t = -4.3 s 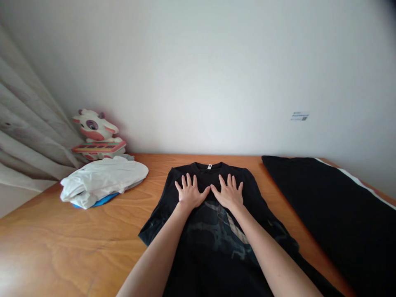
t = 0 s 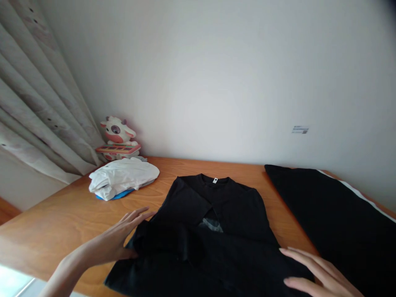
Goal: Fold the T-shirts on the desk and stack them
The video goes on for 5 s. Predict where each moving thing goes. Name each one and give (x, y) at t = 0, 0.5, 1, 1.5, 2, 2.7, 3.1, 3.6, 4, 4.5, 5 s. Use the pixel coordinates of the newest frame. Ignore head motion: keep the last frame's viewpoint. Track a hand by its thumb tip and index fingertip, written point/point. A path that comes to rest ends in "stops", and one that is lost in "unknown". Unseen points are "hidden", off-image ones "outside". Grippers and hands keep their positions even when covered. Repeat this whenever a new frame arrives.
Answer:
black T-shirt with gray print: (210, 231) (215, 231) (220, 213) (220, 217) (217, 215) (220, 222) (220, 222) (217, 229) (221, 227) (270, 213) outside
left hand: (127, 248)/(150, 218) (169, 188)/(168, 195) (176, 169)/(173, 170) (187, 178)/(187, 169) (187, 186)/(182, 179) (218, 209)/(219, 196) (217, 215)/(214, 204) (180, 189)/(178, 186) (180, 182)/(179, 183) (226, 162)/(223, 159) (345, 174)/(342, 164)

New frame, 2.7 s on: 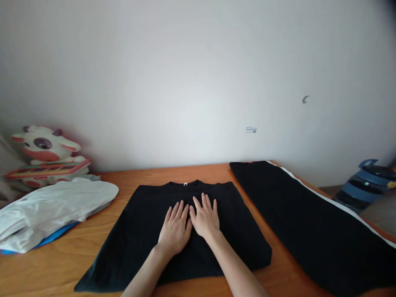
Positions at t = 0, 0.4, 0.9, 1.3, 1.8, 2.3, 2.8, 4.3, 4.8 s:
black T-shirt with gray print: (187, 227) (187, 227) (186, 244) (191, 239) (230, 213) (326, 215) (274, 204) stops
white T-shirt with dark square print: (49, 208) (49, 208) (49, 208) (49, 208) (49, 208) (49, 208) (49, 208) (31, 218) outside
left hand: (190, 219)/(190, 204) (189, 226)/(186, 214) (146, 207)/(144, 203) (147, 197)/(146, 199) (194, 167)/(191, 164) (282, 163)/(280, 156) (323, 289)/(334, 264) (67, 211)/(52, 196) (61, 179)/(75, 177)
right hand: (192, 203)/(196, 194) (191, 217)/(195, 207) (223, 211)/(225, 203) (227, 211)/(229, 205) (276, 240)/(276, 240) (366, 225)/(372, 222) (306, 224)/(301, 211) unknown

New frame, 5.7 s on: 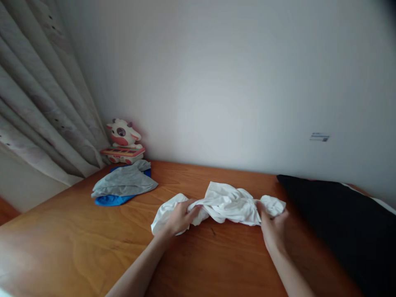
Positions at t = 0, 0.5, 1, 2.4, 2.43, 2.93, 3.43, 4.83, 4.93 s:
white T-shirt with dark square print: (222, 206) (218, 220) (216, 214) (209, 215) (209, 215) (212, 219) (221, 241) (216, 252) (216, 254)
left hand: (201, 206)/(204, 207) (210, 211)/(212, 207) (165, 180)/(169, 176) (200, 215)/(199, 196) (199, 215)/(199, 196) (203, 215)/(201, 212) (185, 191)/(183, 192) (185, 200)/(185, 196) (191, 210)/(191, 199)
right hand: (257, 202)/(268, 200) (229, 217)/(233, 210) (280, 203)/(273, 199) (227, 231)/(224, 222) (229, 229)/(225, 227) (233, 229)/(227, 215) (259, 201)/(252, 204) (264, 202)/(258, 203) (260, 203)/(256, 206)

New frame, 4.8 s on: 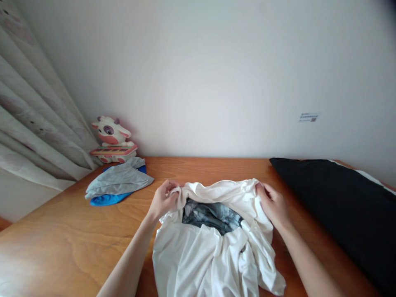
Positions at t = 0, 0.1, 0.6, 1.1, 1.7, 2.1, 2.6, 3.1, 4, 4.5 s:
white T-shirt with dark square print: (213, 235) (214, 237) (214, 236) (213, 240) (213, 240) (212, 237) (212, 235) (210, 227) (213, 225) (213, 225)
left hand: (181, 191)/(180, 187) (187, 200)/(187, 190) (178, 186)/(178, 186) (193, 205)/(189, 203) (181, 203)/(187, 199) (180, 194)/(183, 187) (176, 182)/(178, 180) (178, 176)/(180, 171) (191, 200)/(188, 192) (190, 201)/(186, 191)
right hand: (257, 184)/(252, 187) (253, 186)/(250, 189) (255, 186)/(254, 188) (248, 195)/(256, 202) (251, 203)/(243, 195) (250, 205)/(240, 189) (253, 185)/(251, 193) unknown

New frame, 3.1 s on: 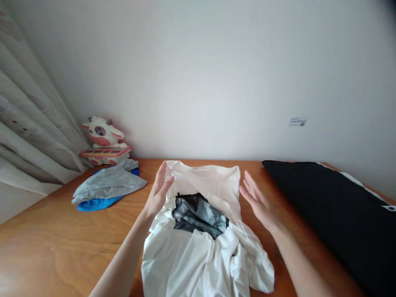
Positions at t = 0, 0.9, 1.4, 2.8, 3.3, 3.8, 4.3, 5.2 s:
left hand: (171, 179)/(173, 174) (185, 204)/(182, 195) (183, 205)/(180, 194) (159, 189)/(158, 192) (171, 209)/(176, 200) (141, 184)/(133, 181) (164, 196)/(156, 191) (174, 202)/(168, 188)

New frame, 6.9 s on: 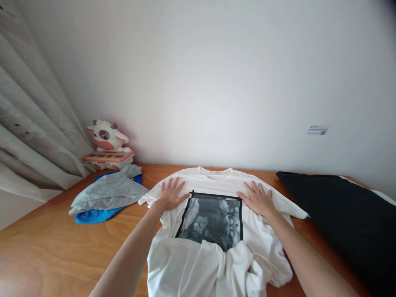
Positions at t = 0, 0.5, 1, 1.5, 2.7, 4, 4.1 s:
white T-shirt with dark square print: (212, 231) (212, 231) (213, 243) (227, 269) (221, 242) (213, 227) (213, 227)
left hand: (188, 195)/(185, 182) (182, 198)/(181, 191) (180, 271)/(180, 271) outside/(134, 291) (198, 197)/(192, 186) (224, 229)/(221, 220) (226, 238)/(223, 227)
right hand: (239, 192)/(245, 184) (245, 202)/(246, 192) outside/(265, 286) outside (242, 200)/(245, 189) (278, 199)/(286, 198) (282, 201)/(293, 202)

